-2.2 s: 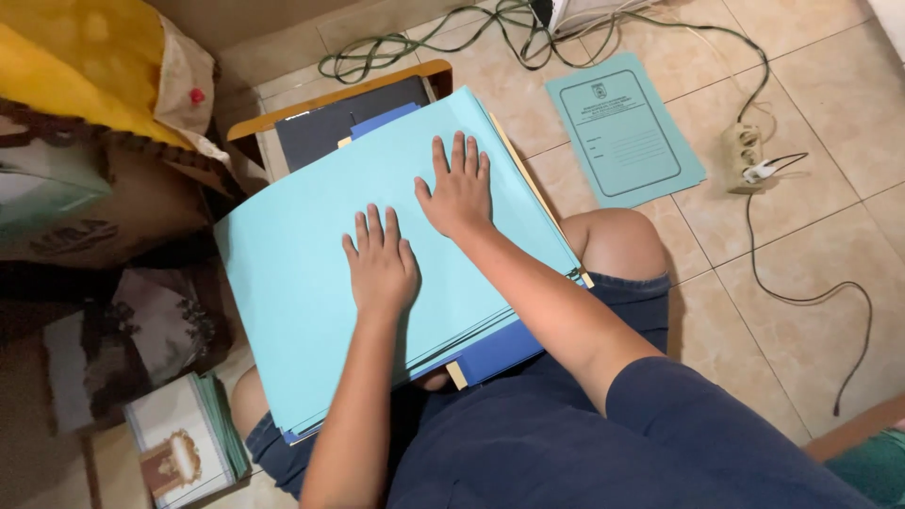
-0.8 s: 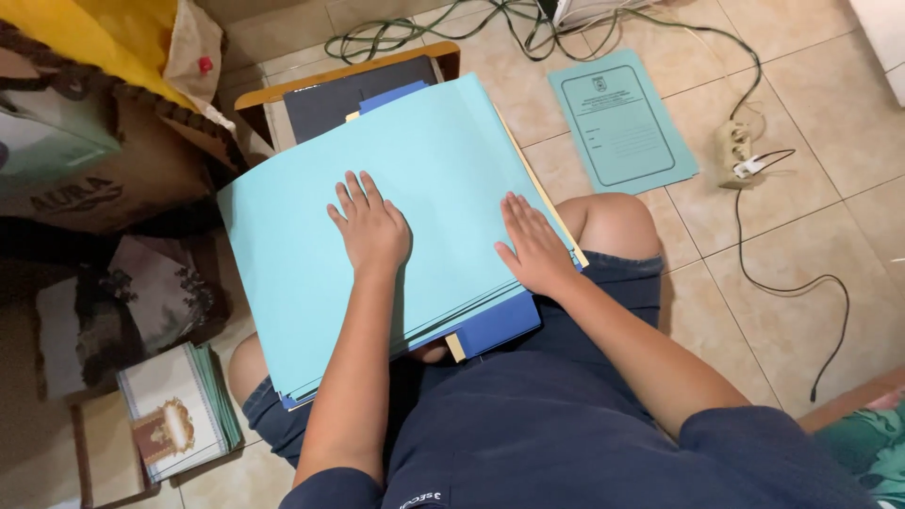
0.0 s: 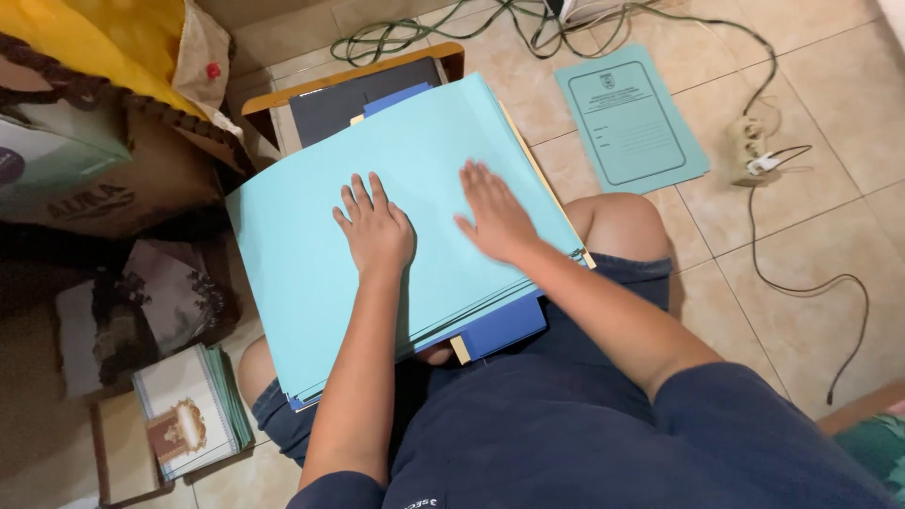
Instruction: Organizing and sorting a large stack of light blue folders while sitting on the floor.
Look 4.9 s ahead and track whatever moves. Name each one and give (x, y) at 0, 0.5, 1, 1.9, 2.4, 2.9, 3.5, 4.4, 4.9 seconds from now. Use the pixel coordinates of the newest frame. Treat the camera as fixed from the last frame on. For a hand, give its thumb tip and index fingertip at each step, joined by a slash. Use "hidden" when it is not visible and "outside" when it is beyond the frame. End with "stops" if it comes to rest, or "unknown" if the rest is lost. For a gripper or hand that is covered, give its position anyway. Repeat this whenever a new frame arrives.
left hand: (390, 206)/(374, 178) (391, 209)/(377, 181) (444, 249)/(439, 216) (413, 229)/(394, 199) (381, 157)/(364, 134) (436, 250)/(424, 217) (384, 158)/(363, 135) (344, 199)/(334, 169) (387, 188)/(370, 162)
right hand: (456, 217)/(462, 170) (441, 158)/(459, 122) (438, 154)/(458, 121) (434, 156)/(453, 122) (437, 163)/(456, 126) (430, 162)/(448, 125) (435, 162)/(452, 126) (371, 207)/(347, 178) (433, 164)/(449, 127)

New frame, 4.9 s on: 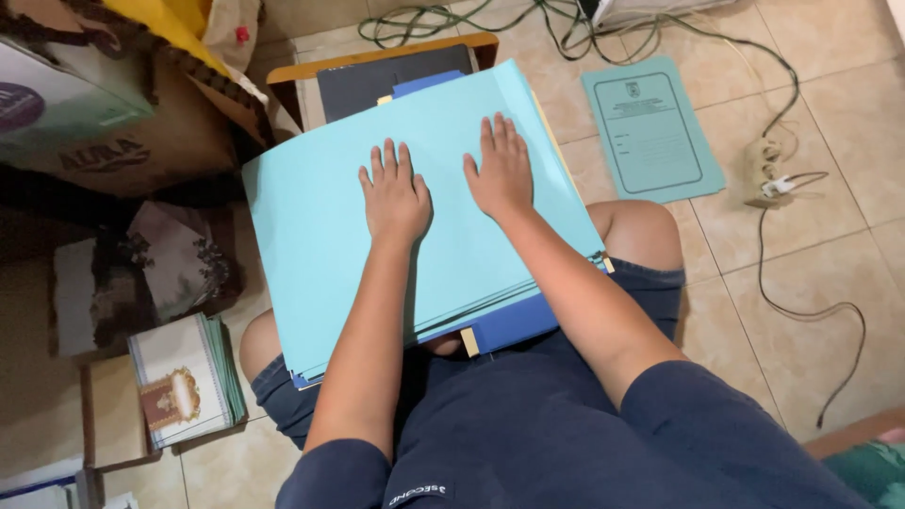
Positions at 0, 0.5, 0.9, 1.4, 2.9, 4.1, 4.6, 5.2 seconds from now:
left hand: (418, 178)/(403, 149) (406, 145)/(385, 119) (471, 260)/(460, 223) (428, 161)/(402, 133) (469, 232)/(452, 196) (434, 189)/(411, 157) (446, 213)/(429, 179) (414, 152)/(396, 125)
right hand: (467, 158)/(487, 123) (481, 164)/(503, 130) (477, 165)/(497, 132) (485, 168)/(505, 134) (481, 156)/(505, 123) stops

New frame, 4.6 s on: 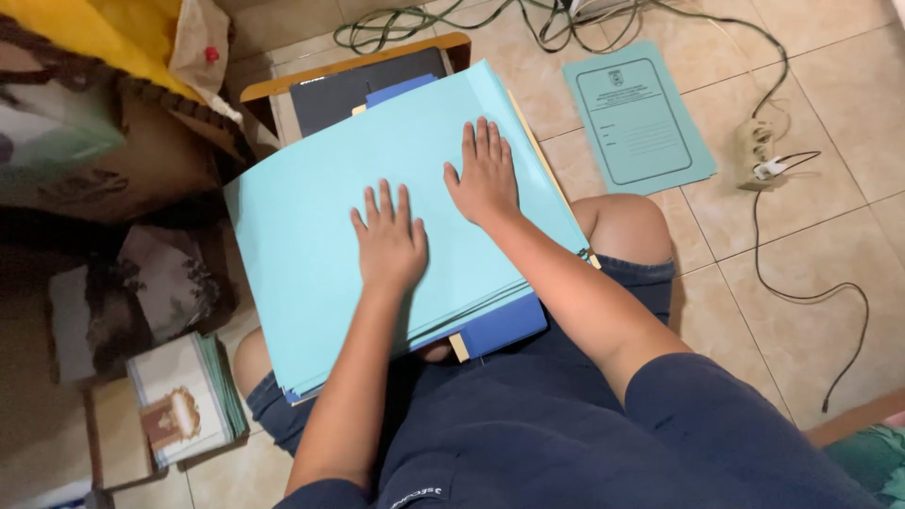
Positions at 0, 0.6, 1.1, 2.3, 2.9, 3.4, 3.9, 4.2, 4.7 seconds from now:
light blue folder with printed cover: (636, 122) (636, 122) (636, 122) (636, 122) (634, 129) (630, 128) (633, 127) (632, 120) (475, 192)
left hand: (420, 223)/(402, 190) (386, 163)/(366, 136) (426, 258)/(407, 225) (397, 195)/(374, 166) (395, 195)/(373, 164) (394, 194)/(371, 163) (394, 195)/(372, 165) (395, 197)/(373, 166) (401, 199)/(379, 181)
right hand: (447, 166)/(469, 128) (451, 169)/(471, 130) (442, 165)/(464, 129) (550, 138)/(545, 129) (602, 161)/(614, 138) (601, 161)/(616, 157) (621, 158)/(620, 158) (621, 115)/(620, 116) (547, 194)/(574, 161)

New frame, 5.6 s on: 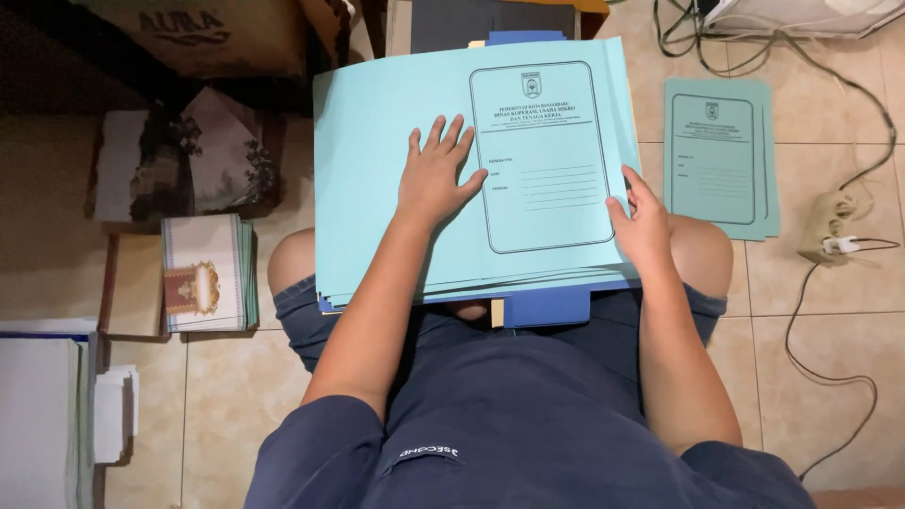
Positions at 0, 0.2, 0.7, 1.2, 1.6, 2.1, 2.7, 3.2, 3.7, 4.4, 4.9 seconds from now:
light blue folder with printed cover: (546, 156) (546, 156) (542, 155) (544, 157) (544, 157) (547, 156) (527, 158) (468, 175) (487, 173) (486, 171) (491, 165)
left hand: (487, 171)/(470, 132) (486, 171)/(469, 132) (486, 171)/(468, 132) (487, 172)/(470, 132) (486, 171)/(469, 131) (487, 172)/(470, 133) (464, 163)/(470, 130) (235, 147)/(271, 123) (474, 114)/(462, 80) (474, 144)/(462, 108) (480, 172)/(469, 137)
right hand: (610, 202)/(625, 170) (618, 197)/(627, 173) (603, 199)/(624, 172) (606, 193)/(612, 175) (608, 193)/(615, 167) (608, 185)/(623, 172) (517, 196)/(522, 172) (470, 230)/(480, 169) (505, 196)/(489, 166) stops

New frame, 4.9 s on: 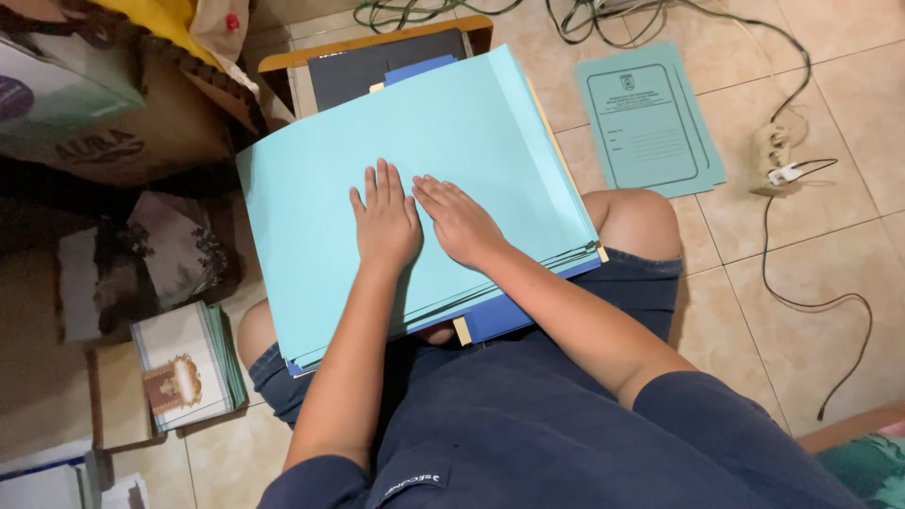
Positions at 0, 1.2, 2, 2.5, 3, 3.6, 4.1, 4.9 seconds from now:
left hand: (408, 199)/(391, 170) (408, 203)/(390, 174) (409, 203)/(391, 173) (432, 201)/(401, 170) (436, 199)/(400, 169) stops
right hand: (439, 211)/(413, 185) (514, 205)/(505, 170) (555, 194)/(568, 162) (496, 186)/(515, 155) (497, 199)/(509, 156) (503, 228)/(510, 184) (457, 103)/(470, 66) (459, 88)/(476, 56)

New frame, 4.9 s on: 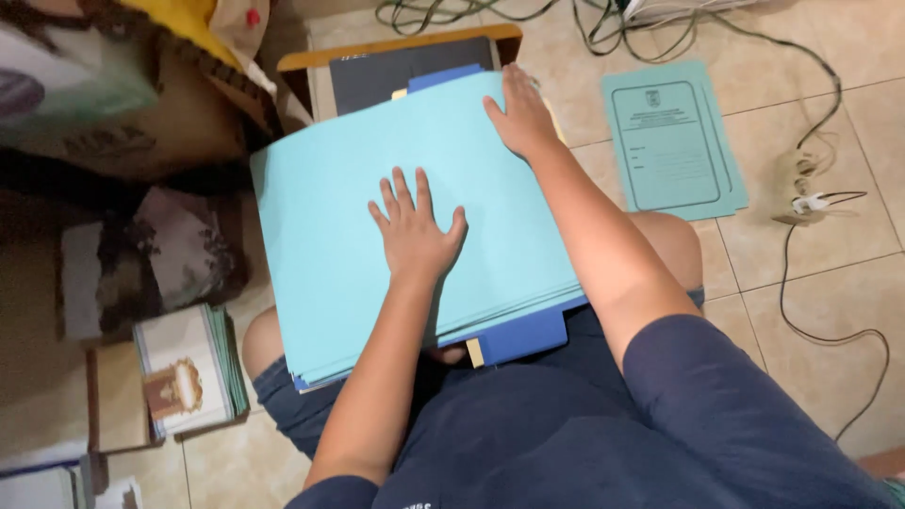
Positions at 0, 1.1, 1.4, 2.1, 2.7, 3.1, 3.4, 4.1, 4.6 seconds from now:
left hand: (458, 211)/(413, 174) (427, 186)/(409, 155) (414, 152)/(396, 125) (399, 133)/(374, 111) (416, 181)/(399, 151) stops
right hand: (489, 100)/(509, 67) (456, 179)/(468, 138) (459, 180)/(471, 139) (453, 187)/(468, 143) (505, 217)/(528, 178) (493, 129)/(520, 95) (511, 215)/(529, 170) (492, 131)/(518, 90) (445, 263)/(449, 207)

